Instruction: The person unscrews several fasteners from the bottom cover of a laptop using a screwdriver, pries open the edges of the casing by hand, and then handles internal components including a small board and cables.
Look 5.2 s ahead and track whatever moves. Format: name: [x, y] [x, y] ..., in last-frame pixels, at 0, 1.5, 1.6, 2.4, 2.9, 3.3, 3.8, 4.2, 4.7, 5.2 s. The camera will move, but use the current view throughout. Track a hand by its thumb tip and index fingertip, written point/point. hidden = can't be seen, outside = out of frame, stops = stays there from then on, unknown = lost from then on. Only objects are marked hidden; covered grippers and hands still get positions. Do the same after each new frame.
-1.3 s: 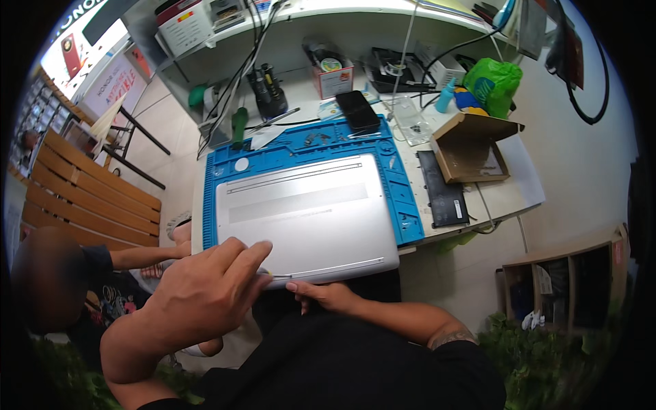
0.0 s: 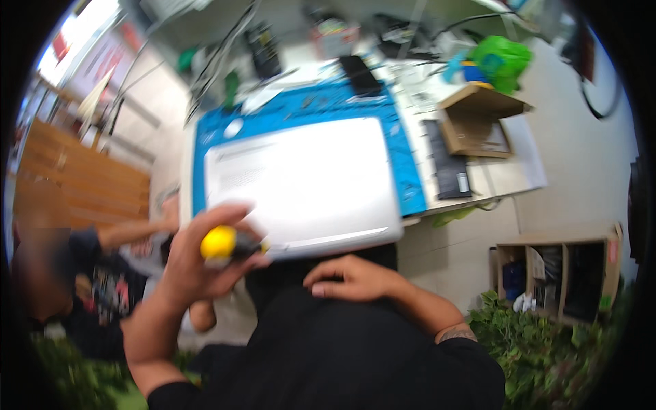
yellow and black screwdriver: [244, 246] [186, 221] [186, 221] [313, 163] [330, 165] [279, 92] [239, 65] [189, 44] [228, 36] [264, 24]
left hand: [267, 262]/[250, 206] [176, 219]/[138, 187] [174, 218]/[138, 184] [315, 174]/[309, 164] [318, 175]/[313, 167] [281, 105]/[269, 101] [260, 69]/[248, 61] [184, 20]/outside [213, 26]/outside [268, 15]/outside
right hand: [314, 293]/[308, 285] [381, 124]/[383, 122] [384, 126]/[385, 123] [394, 180]/[397, 172] [408, 204]/[411, 194] [413, 192]/[415, 182] [369, 154]/[369, 145] [317, 102]/[313, 94] [349, 93]/[339, 90] [347, 109]/[346, 83]

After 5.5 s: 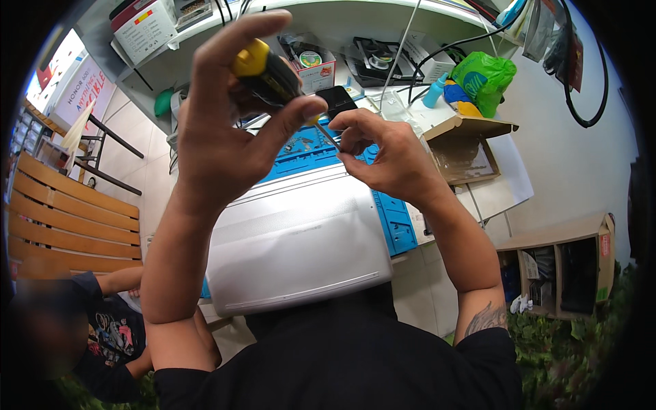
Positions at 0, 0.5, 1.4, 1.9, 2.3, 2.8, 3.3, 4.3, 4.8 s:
yellow and black screwdriver: [289, 94] [339, 105] [377, 145] [372, 139] [351, 112] [349, 122] [348, 149] [340, 129] [353, 119]
left hand: [313, 108]/[266, 16] [365, 129]/[355, 41] [387, 172]/[398, 98] [389, 156]/[391, 90] [369, 128]/[369, 64] [366, 140]/[368, 81] [359, 166]/[374, 121] [362, 149]/[348, 101] [364, 135]/[381, 96]
right hand: [344, 157]/[334, 130] [357, 166]/[343, 140] [376, 207]/[358, 187] [388, 196]/[364, 184] [369, 176]/[349, 160] [358, 174]/[340, 159] [359, 178]/[339, 168] [351, 174]/[347, 160] [362, 170]/[355, 157]

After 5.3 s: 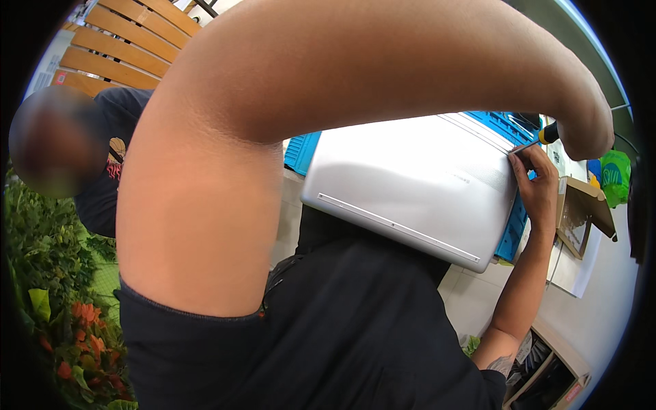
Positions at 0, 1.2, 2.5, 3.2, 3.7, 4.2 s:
yellow and black screwdriver: [546, 135] [539, 136] [536, 127] [554, 127] [554, 119] [511, 59]
left hand: [579, 156]/[576, 131] [547, 129]/[555, 126] [557, 130]/[546, 108] [556, 147]/[584, 125] [554, 137]/[586, 106] [519, 66]/outside
right hand: [514, 159]/[517, 156] [501, 173]/[508, 160] [500, 173]/[507, 159] [528, 162]/[529, 161] [526, 152]/[528, 154] [511, 191]/[513, 188]

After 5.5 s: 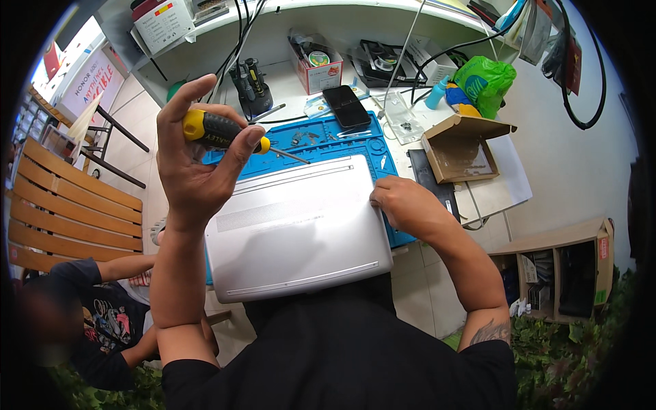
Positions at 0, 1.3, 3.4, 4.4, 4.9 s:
yellow and black screwdriver: [244, 139] [352, 153] [384, 170] [380, 166] [385, 153]
left hand: [258, 133]/[210, 78] [369, 157]/[357, 99] [382, 160]/[406, 143] [383, 165]/[390, 143] [393, 161]/[399, 138]
right hand: [388, 205]/[378, 203] [381, 225]/[378, 212] [380, 145]/[380, 143] [371, 148]/[371, 140] [380, 148]/[377, 145]

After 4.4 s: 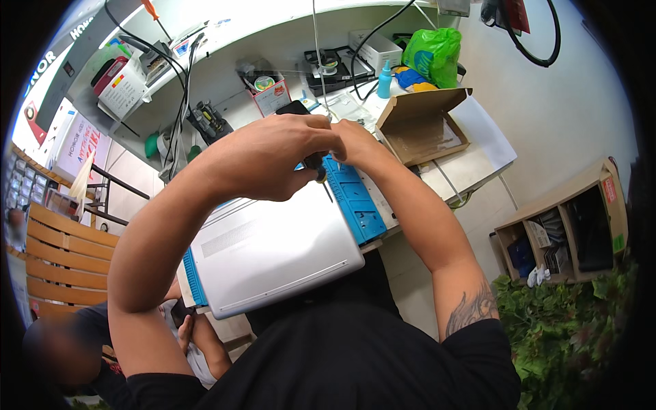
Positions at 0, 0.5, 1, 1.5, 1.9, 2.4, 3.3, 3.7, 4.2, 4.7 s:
yellow and black screwdriver: [317, 169] [316, 156] [316, 161] [323, 173] [326, 179] [319, 177] [294, 164] [294, 165] [292, 162] [271, 148]
left hand: [317, 168]/[322, 145] [325, 161]/[328, 138] [329, 164]/[327, 148] [329, 172]/[320, 162] [340, 178]/[333, 171] [322, 168]/[317, 155] [300, 166]/[273, 110] [298, 164]/[277, 118] [293, 158]/[268, 115] [266, 138]/[235, 106]
right hand: [333, 152]/[332, 145] [340, 150]/[337, 148] [339, 150]/[335, 146] [336, 208]/[340, 206] [335, 209]/[341, 210] [336, 210]/[340, 208] [334, 214]/[339, 208] [335, 215]/[340, 208] [335, 215]/[340, 205] [335, 203]/[338, 202]

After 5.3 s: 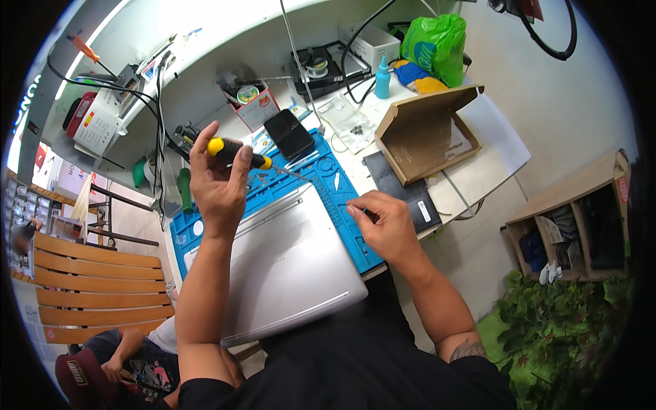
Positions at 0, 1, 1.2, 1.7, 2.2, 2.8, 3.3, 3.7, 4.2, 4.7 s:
yellow and black screwdriver: [254, 160] [235, 208] [238, 186] [235, 187] [228, 204] stops
left hand: [247, 151]/[217, 126] [231, 170]/[226, 139] [255, 186]/[247, 160] [236, 198]/[237, 170] [198, 243]/[186, 224] [216, 330]/[218, 331] [198, 311]/[204, 308] [199, 306]/[204, 302] [197, 291]/[203, 289] [197, 292]/[202, 290]
right hand: [350, 211]/[351, 208] [346, 216]/[350, 212] [351, 200]/[351, 197] [355, 176]/[355, 176] [362, 257]/[363, 246] [361, 285]/[367, 272] [354, 246]/[355, 252] [339, 217]/[344, 221] [343, 220]/[345, 221] [342, 222]/[345, 225]

